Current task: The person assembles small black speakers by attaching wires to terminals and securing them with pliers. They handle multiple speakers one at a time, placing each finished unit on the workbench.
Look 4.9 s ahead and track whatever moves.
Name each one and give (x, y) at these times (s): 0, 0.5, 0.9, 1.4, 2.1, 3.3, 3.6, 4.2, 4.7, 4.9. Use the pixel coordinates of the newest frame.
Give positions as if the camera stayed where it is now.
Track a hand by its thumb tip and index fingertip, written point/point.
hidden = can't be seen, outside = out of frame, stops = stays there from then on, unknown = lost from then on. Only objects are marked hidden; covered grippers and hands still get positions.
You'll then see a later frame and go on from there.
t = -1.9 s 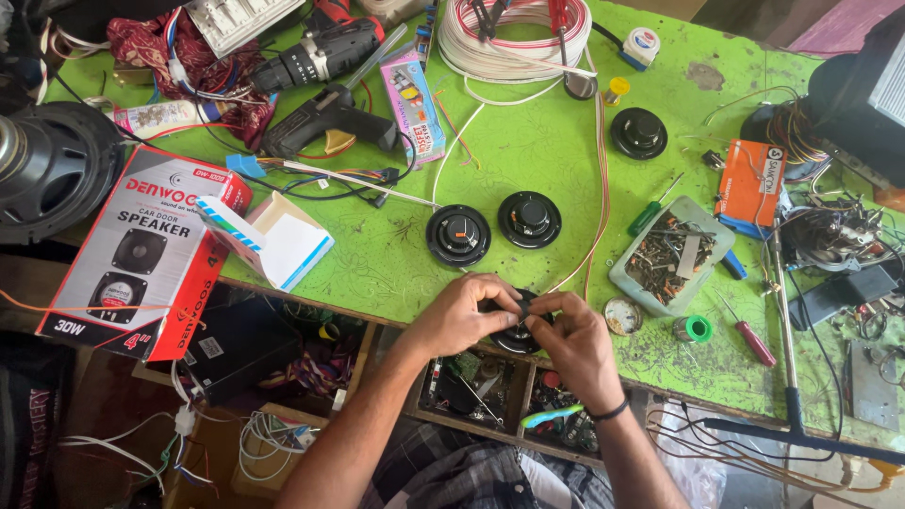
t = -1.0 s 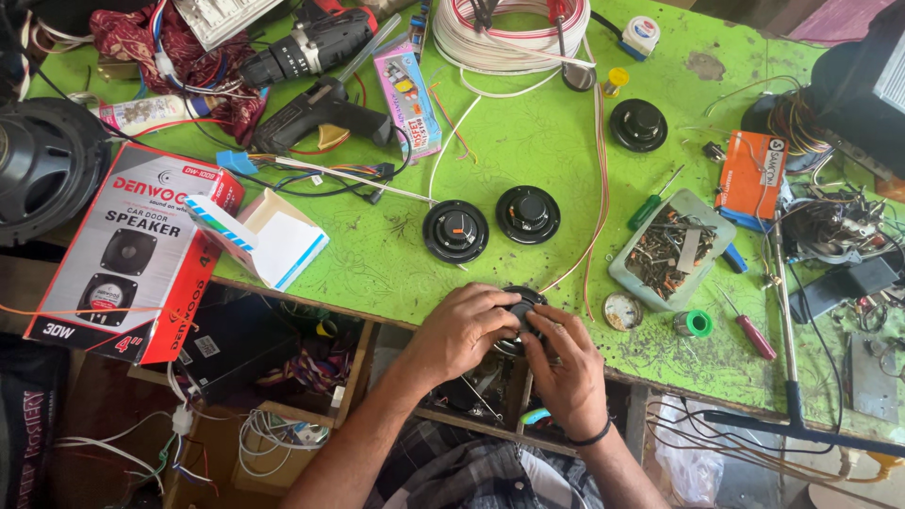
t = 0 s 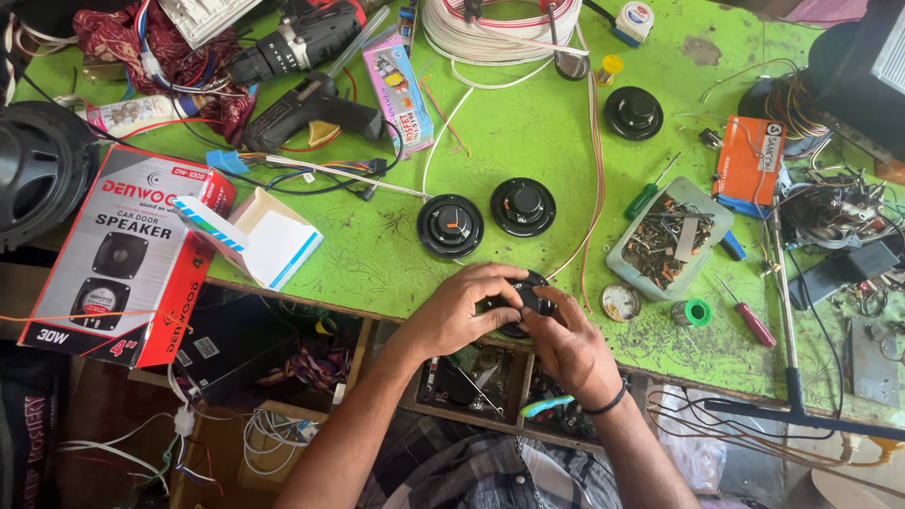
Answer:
left hand: (517, 318)/(514, 303) (512, 326)/(516, 311) (509, 322)/(519, 311) (514, 337)/(525, 289) (510, 341)/(519, 299) (504, 357)/(509, 290) (500, 358)/(503, 296) stops
right hand: (535, 330)/(528, 314) (525, 330)/(528, 315) (523, 331)/(528, 314) (529, 324)/(530, 306) (521, 321)/(528, 315) (512, 355)/(538, 273) (508, 361)/(527, 283) (506, 362)/(521, 288) (504, 362)/(512, 293) (502, 362)/(512, 294)

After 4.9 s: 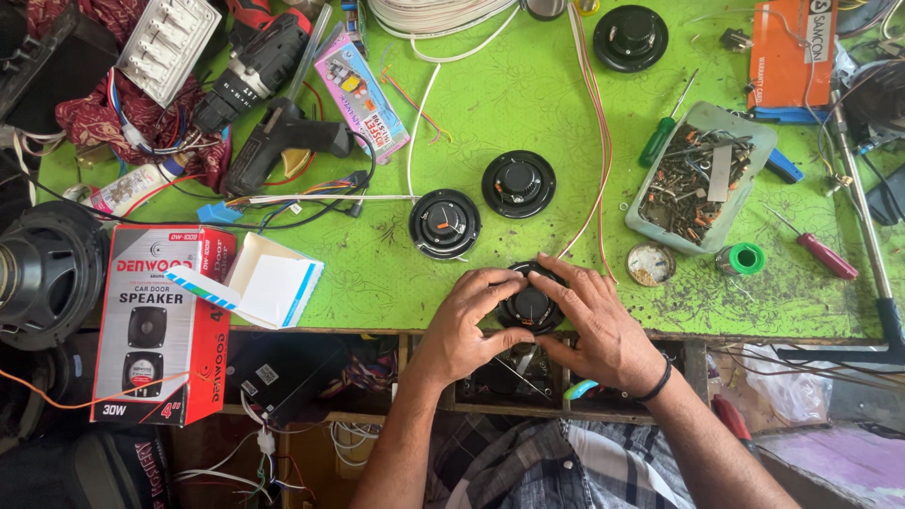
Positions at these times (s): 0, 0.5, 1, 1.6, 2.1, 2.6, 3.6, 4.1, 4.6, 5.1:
small black round speaker: (530, 298) (534, 270) stops
tiny capacitor with wire leads: hidden hidden hidden hidden hidden (700, 198) (610, 306) (567, 356) (560, 340) (556, 336)
left hand: (531, 341)/(523, 282) (529, 328)/(506, 248) (523, 321)/(498, 248) (525, 315)/(505, 252) (522, 310)/(504, 252) (541, 325)/(554, 304) (556, 350)/(563, 344) (548, 349)/(552, 343) (559, 355)/(559, 346) (556, 346)/(547, 330)
right hand: (541, 344)/(535, 273) (529, 315)/(554, 246) (670, 249)/(688, 221) (669, 175)/(666, 161) (676, 150)/(673, 149) (715, 210)/(702, 197) (573, 369)/(567, 339) (570, 361)/(591, 333) (575, 361)/(563, 338) (570, 337)/(562, 333)

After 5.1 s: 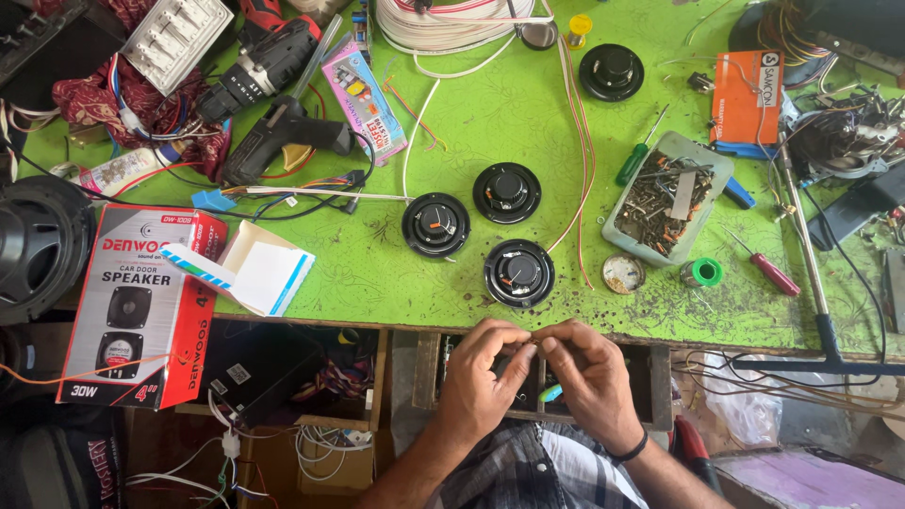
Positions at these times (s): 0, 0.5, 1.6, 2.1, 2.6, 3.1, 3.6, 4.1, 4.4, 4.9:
small black round speaker: (519, 273) (519, 273) (567, 217) (574, 154) stops
small black round speaker: (611, 72) (611, 72) (611, 72) (611, 72) (660, 54) (520, 284) (521, 284) (515, 289) (507, 292) (504, 298)
tiny capacitor with wire leads: (533, 341) (531, 342) (456, 263) (467, 264) (467, 256) (456, 267) (498, 302) (517, 311) (513, 315) (514, 320)
left hand: (533, 349)/(525, 334) (527, 350)/(523, 341) (455, 269)/(449, 261) (461, 272)/(455, 264) (470, 261)/(461, 254) (454, 274)/(457, 266) (497, 304)/(494, 299) (509, 319)/(500, 309) (513, 319)/(503, 313) (509, 328)/(500, 321)
right hand: (546, 343)/(539, 340) (552, 348)/(536, 341) (551, 264)/(585, 171) (558, 131)/(590, 38) (603, 57)/(644, 17) (498, 317)/(508, 259) (521, 334)/(544, 260) (515, 318)/(534, 264) (520, 325)/(530, 280) (520, 332)/(535, 303)

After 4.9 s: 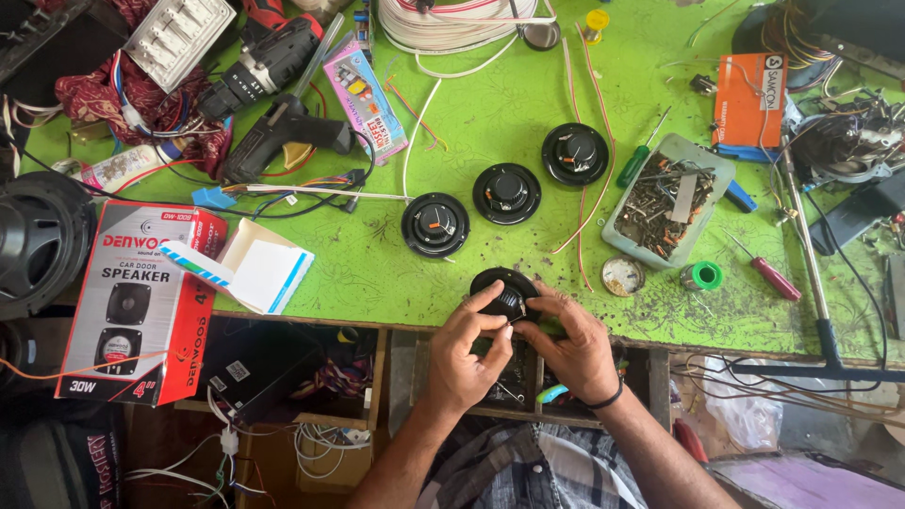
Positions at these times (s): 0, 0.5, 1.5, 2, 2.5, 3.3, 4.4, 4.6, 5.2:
tiny capacitor with wire leads: (513, 321) (512, 320) (511, 315) (521, 309) hidden hidden hidden hidden (534, 305)
left hand: (507, 329)/(499, 321) (508, 329)/(497, 321) (507, 320)/(497, 309) (516, 318)/(508, 304) (524, 319)/(519, 306) stops
right hand: (519, 333)/(534, 304) (519, 331)/(533, 303) (520, 329)/(526, 306) (532, 316)/(536, 303) (538, 316)/(540, 318) (553, 327)/(539, 298) (548, 334)/(541, 299) (545, 310)/(542, 294) (551, 304)/(547, 295)

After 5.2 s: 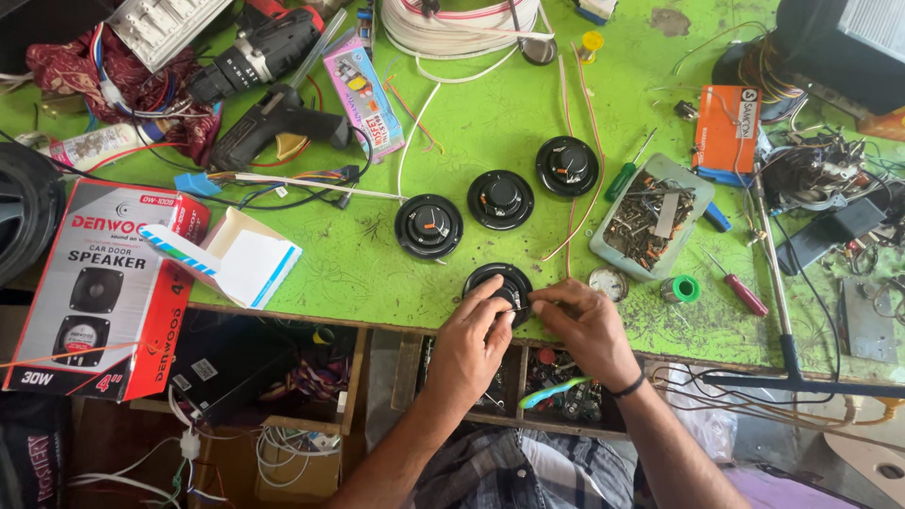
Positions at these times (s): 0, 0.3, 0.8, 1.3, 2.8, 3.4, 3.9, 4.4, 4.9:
small black round speaker: (498, 294) (498, 295) (492, 300) (496, 309) (509, 306) stops
tiny capacitor with wire leads: (518, 311) (516, 314) (509, 321) (518, 332) hidden hidden (535, 326) hidden hidden
left hand: (511, 319)/(505, 306) (509, 322)/(503, 309) (502, 326)/(498, 314) (506, 338)/(502, 324) (521, 343)/(519, 331) (527, 342)/(524, 330) (526, 338)/(522, 321) (523, 330)/(516, 314) (528, 326)/(520, 315)
right hand: (534, 311)/(530, 302) (526, 322)/(525, 315) (521, 316)/(518, 315) (528, 326)/(529, 328) (540, 326)/(547, 320) (543, 324)/(550, 316) (545, 328)/(542, 316) (537, 336)/(539, 324) (537, 346)/(535, 322)

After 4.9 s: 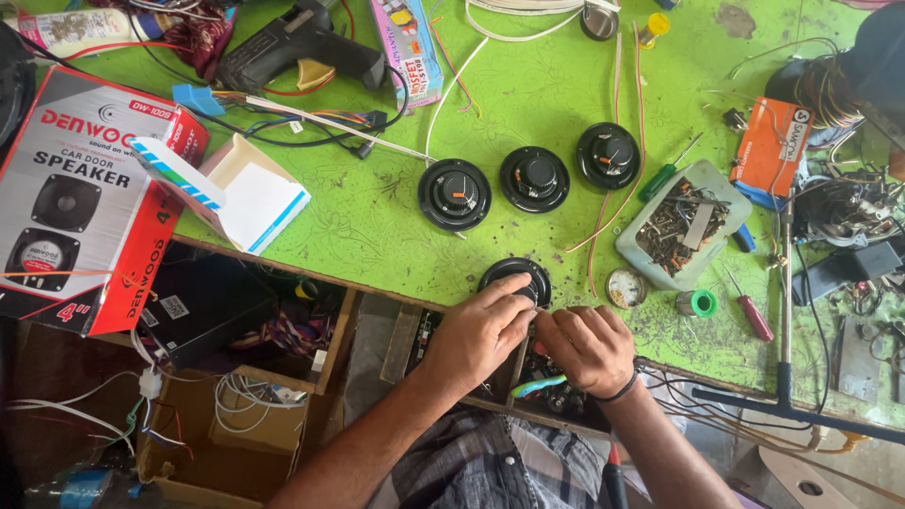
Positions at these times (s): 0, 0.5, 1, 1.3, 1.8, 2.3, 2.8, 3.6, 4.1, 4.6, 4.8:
small black round speaker: (515, 288) (516, 290) (515, 290) (512, 285) (511, 284) (502, 282) (490, 275) (489, 275) (484, 272) (468, 264) (468, 264)
tiny capacitor with wire leads: hidden hidden hidden (525, 310) (520, 312) (509, 313) (495, 303) (494, 302) hidden hidden hidden
left hand: (532, 316)/(525, 303) (530, 318)/(526, 304) (531, 317)/(528, 304) (520, 322)/(517, 308) (512, 325)/(503, 317) (502, 322)/(494, 313) (491, 308)/(478, 305) (489, 305)/(482, 295) (478, 302)/(472, 293) (461, 278)/(453, 274) (458, 279)/(454, 276)
right hand: (536, 336)/(539, 312) (537, 325)/(546, 312) (537, 326)/(541, 313) (534, 315)/(541, 310) (533, 312)/(536, 299) (520, 317)/(524, 302) (501, 319)/(508, 302) (496, 319)/(502, 303) (486, 319)/(492, 311) (469, 302)/(480, 277) (469, 304)/(484, 276)

